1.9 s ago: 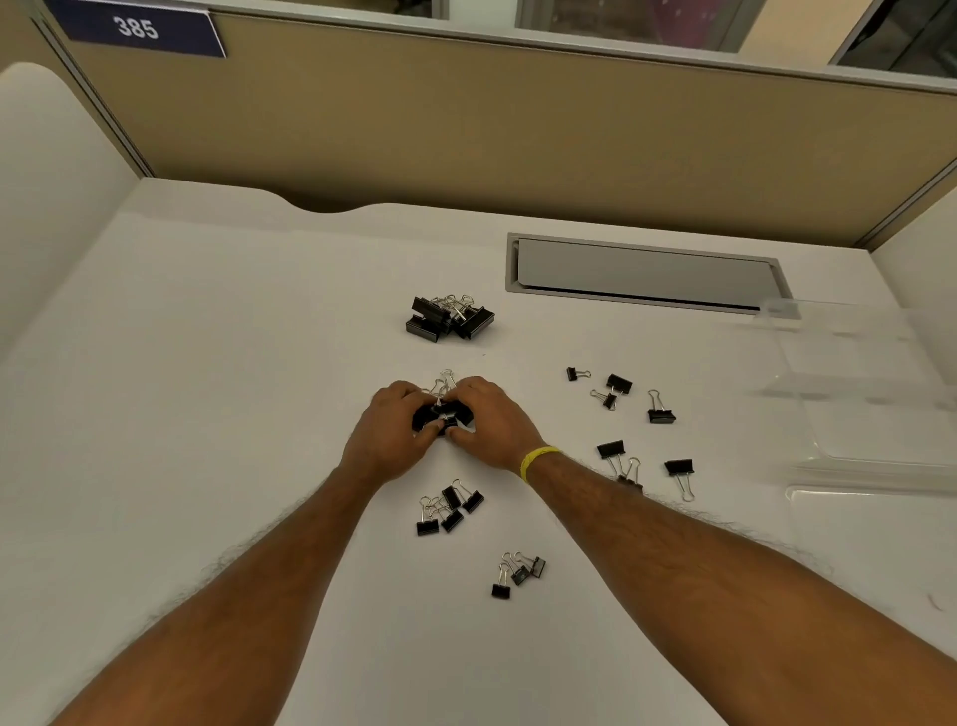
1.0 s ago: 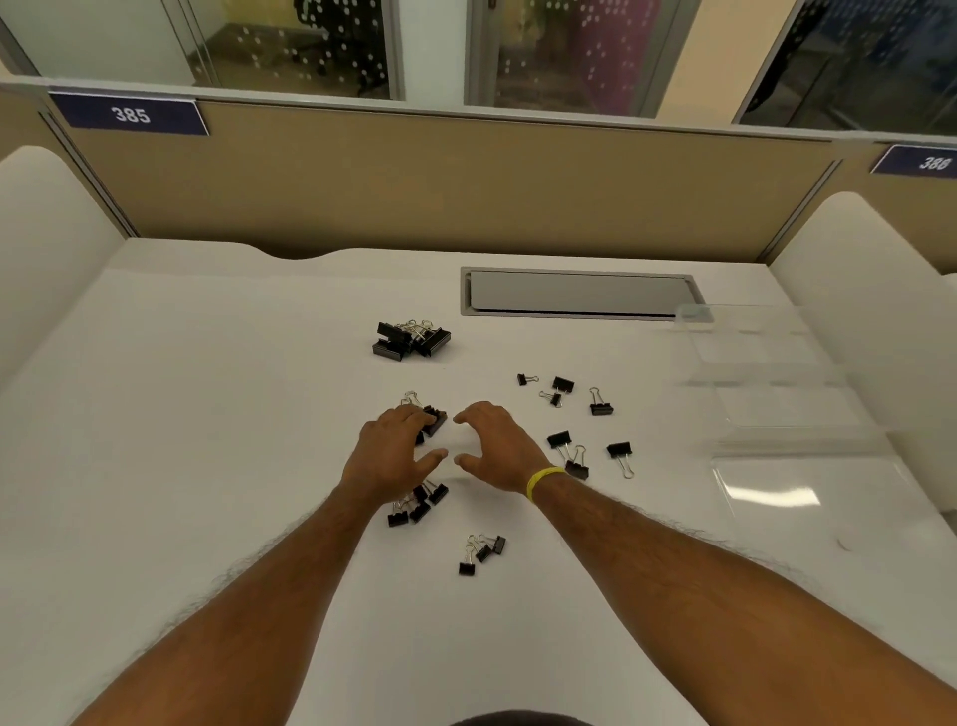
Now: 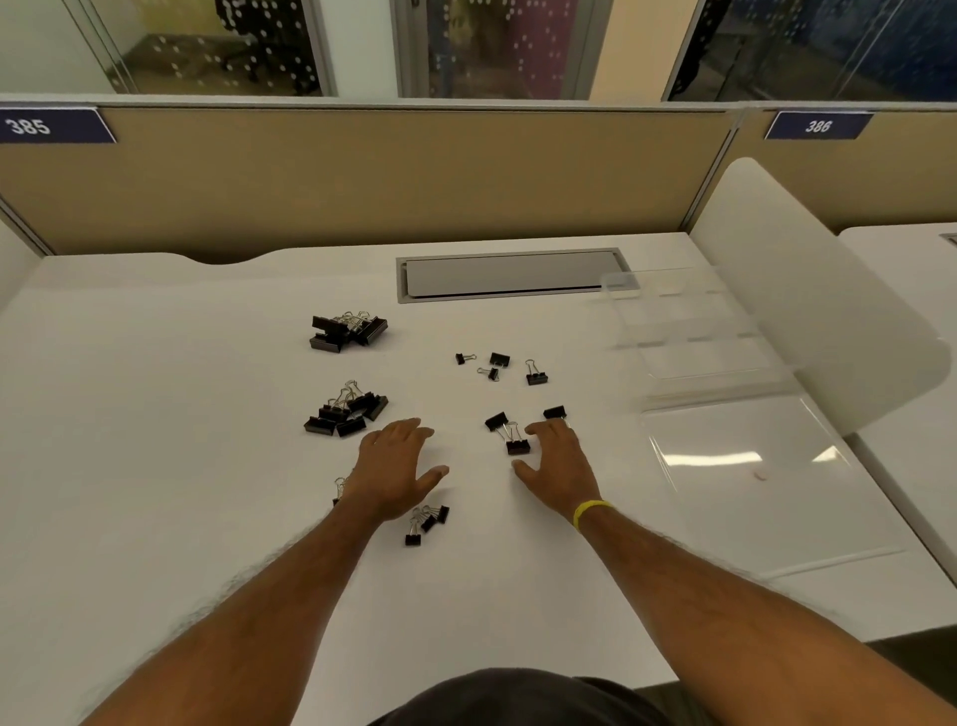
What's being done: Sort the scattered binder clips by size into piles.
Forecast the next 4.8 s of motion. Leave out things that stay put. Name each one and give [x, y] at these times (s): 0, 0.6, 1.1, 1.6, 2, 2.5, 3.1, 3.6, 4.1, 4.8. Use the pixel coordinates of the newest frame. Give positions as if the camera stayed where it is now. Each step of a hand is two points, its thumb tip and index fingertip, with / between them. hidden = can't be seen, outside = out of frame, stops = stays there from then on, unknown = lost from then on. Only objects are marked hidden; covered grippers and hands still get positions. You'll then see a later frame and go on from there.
medium black binder clip: [496, 424] [496, 424] [482, 423] [468, 422] [457, 422] [441, 421] stops
medium black binder clip: [517, 445] [517, 445] [515, 442] [511, 438] [490, 424] [472, 420] stops
medium black binder clip: [555, 413] [555, 413] [555, 413] [555, 413] [555, 413] [555, 413] [554, 414] [461, 418] [455, 425] [455, 425]
medium black binder clip: [535, 376] [535, 376] [535, 376] [535, 376] [535, 376] [535, 376] [535, 376] [535, 376] [532, 378] [492, 412]
left hand: [444, 464]/[430, 428] [461, 468]/[453, 433] [483, 453]/[501, 411] [478, 440]/[486, 424] [461, 420]/[452, 401] [456, 424]/[435, 404] [462, 431]/[437, 404] [433, 420]/[434, 401] stops
right hand: [516, 463]/[528, 435] [521, 453]/[528, 435] [508, 452]/[512, 442] [504, 448]/[507, 434] [479, 432]/[487, 419] [461, 430]/[470, 415] [539, 422]/[561, 413] [466, 430]/[455, 408] [519, 388]/[527, 368] [487, 418]/[488, 399]

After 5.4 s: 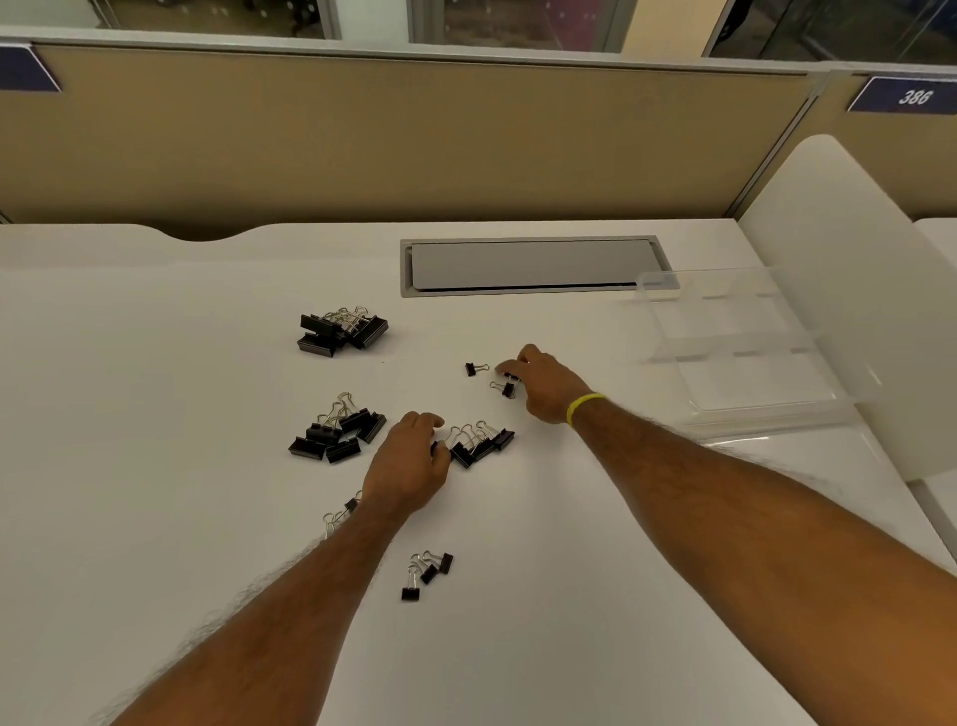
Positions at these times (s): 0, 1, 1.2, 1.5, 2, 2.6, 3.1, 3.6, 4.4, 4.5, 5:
medium black binder clip: [511, 373] [487, 433] [481, 428] stops
small black binder clip: [473, 368] [473, 368] [473, 368] [473, 368] [466, 382] [455, 402] [417, 553] [385, 595] [404, 589] stops
small black binder clip: [507, 389] [507, 389] [507, 389] [500, 348] [495, 354] [458, 413] [434, 580] [441, 602] [444, 591] [444, 584] [446, 583]
left hand: [440, 440]/[439, 420] [434, 432]/[435, 412] [430, 405]/[431, 385] [466, 386]/[470, 359] [467, 377]/[474, 368] [439, 411]/[448, 399] [407, 562]/[408, 546] [369, 598]/[370, 585] [389, 606]/[389, 576] [392, 603]/[392, 574] [395, 586]/[397, 552]
right hand: [540, 391]/[505, 369] [480, 444]/[488, 422] [496, 409]/[502, 395] [502, 379]/[501, 350] [509, 371]/[497, 370] [471, 408]/[466, 395] [444, 557]/[445, 536] [444, 592]/[450, 570] [444, 585]/[452, 543] [446, 570]/[451, 541] [471, 551]/[456, 534]

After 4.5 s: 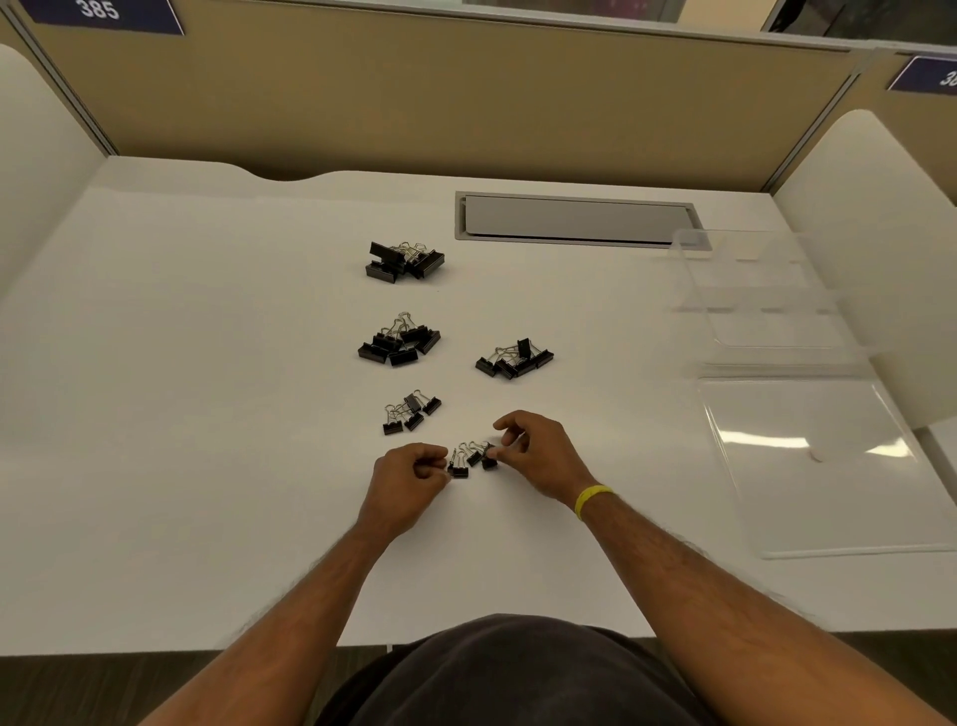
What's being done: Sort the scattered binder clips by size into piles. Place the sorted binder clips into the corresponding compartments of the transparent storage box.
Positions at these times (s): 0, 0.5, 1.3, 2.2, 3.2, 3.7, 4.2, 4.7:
bunch of large black binder clips: [407, 260] [407, 260] [407, 260] [407, 260] [454, 276] [412, 271] [370, 292] [363, 294]
left hand: [443, 475]/[443, 454] [448, 459]/[450, 434] [440, 366]/[414, 322] [414, 288]/[388, 257] [409, 277]/[380, 247] [405, 250]/[408, 251] [363, 262]/[371, 264] [358, 265]/[364, 269]
right hand: [491, 452]/[496, 432] [512, 442]/[499, 427] [462, 374]/[471, 326] [423, 287]/[446, 250] [448, 288]/[457, 268] [396, 278]/[399, 260] [405, 264]/[406, 244] [393, 273]/[397, 247]

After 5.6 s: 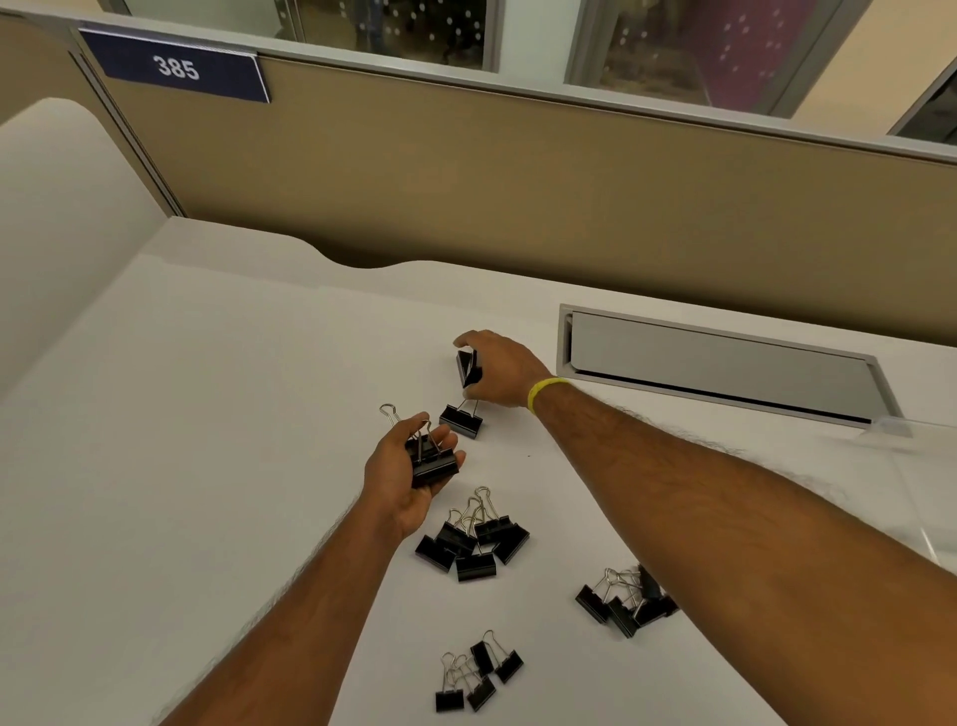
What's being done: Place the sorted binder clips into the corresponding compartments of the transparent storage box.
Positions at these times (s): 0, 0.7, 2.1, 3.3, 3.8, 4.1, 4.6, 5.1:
bunch of large black binder clips: [431, 460] [450, 467] outside outside outside [946, 504] stops
left hand: [429, 420]/[436, 421] [413, 412]/[460, 423] outside [925, 528]/[873, 515] [908, 538]/[854, 518] [905, 535]/[854, 515] [892, 524]/[840, 508] [889, 526]/[848, 517]
right hand: [468, 394]/[461, 346] [485, 394]/[485, 405] [930, 641]/[927, 631] outside/[949, 447] [924, 484]/[909, 419] [901, 477]/[892, 431] [909, 458]/[892, 451] [918, 473]/[898, 451]

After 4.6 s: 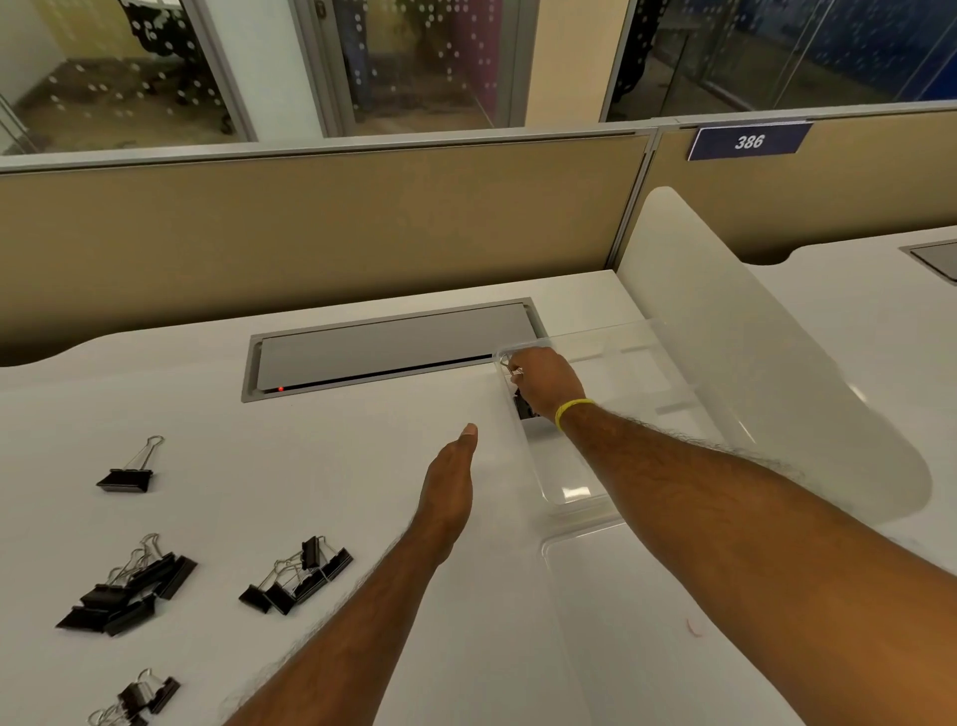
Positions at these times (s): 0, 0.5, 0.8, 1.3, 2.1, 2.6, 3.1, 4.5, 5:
large black binder clip: [127, 477] [127, 477] [127, 477] [127, 477] [127, 477] [127, 477] [127, 477] [122, 483] [130, 511]
left hand: [465, 430]/[464, 430] [453, 433]/[461, 436] [446, 441]/[455, 441] [467, 427]/[477, 433] [462, 436]/[478, 444] [423, 436]/[424, 432] [252, 548]/[238, 487] [24, 552]/[31, 512] [53, 553]/[68, 519]
right hand: [519, 371]/[515, 369] [529, 380]/[519, 367] [513, 382]/[513, 364] [519, 365]/[525, 360] [537, 398]/[532, 392] [490, 400]/[487, 387] [300, 517]/[318, 446] [113, 490]/[118, 480] [118, 514]/[108, 503]

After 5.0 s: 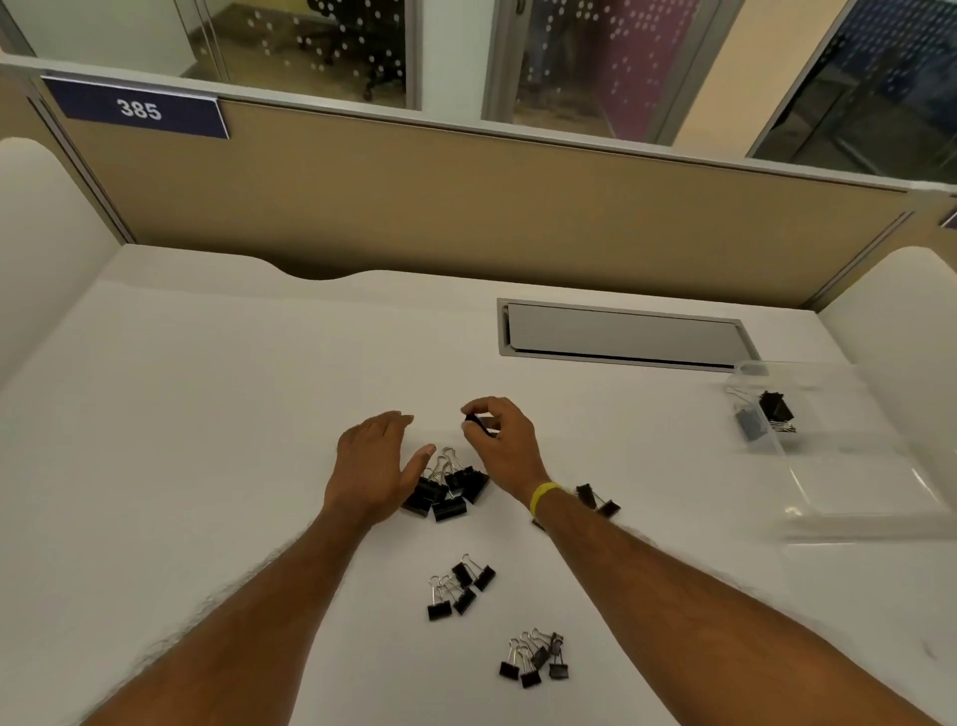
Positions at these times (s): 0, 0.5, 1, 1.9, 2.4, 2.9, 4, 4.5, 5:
bunch of medium-large black binder clips: [446, 488] [446, 488] [446, 488] [446, 488] [446, 488] [446, 488] [446, 488] [464, 481] [475, 473]
large black binder clip: [478, 424] [547, 493] [684, 498] [774, 406] stops
left hand: [431, 442]/[410, 418] [547, 480]/[563, 470] [691, 496]/[686, 472] [732, 499]/[701, 453] [713, 538]/[659, 459] [566, 600]/[511, 511] [419, 531]/[402, 479] [421, 523]/[404, 475] [433, 499]/[418, 464]
right hand: [469, 424]/[463, 413] [541, 501]/[544, 474] [689, 513]/[687, 492] [778, 421]/[796, 395] [740, 483]/[769, 432] [618, 572]/[645, 500] [440, 521]/[454, 468] [456, 511]/[468, 465] [467, 494]/[475, 469]

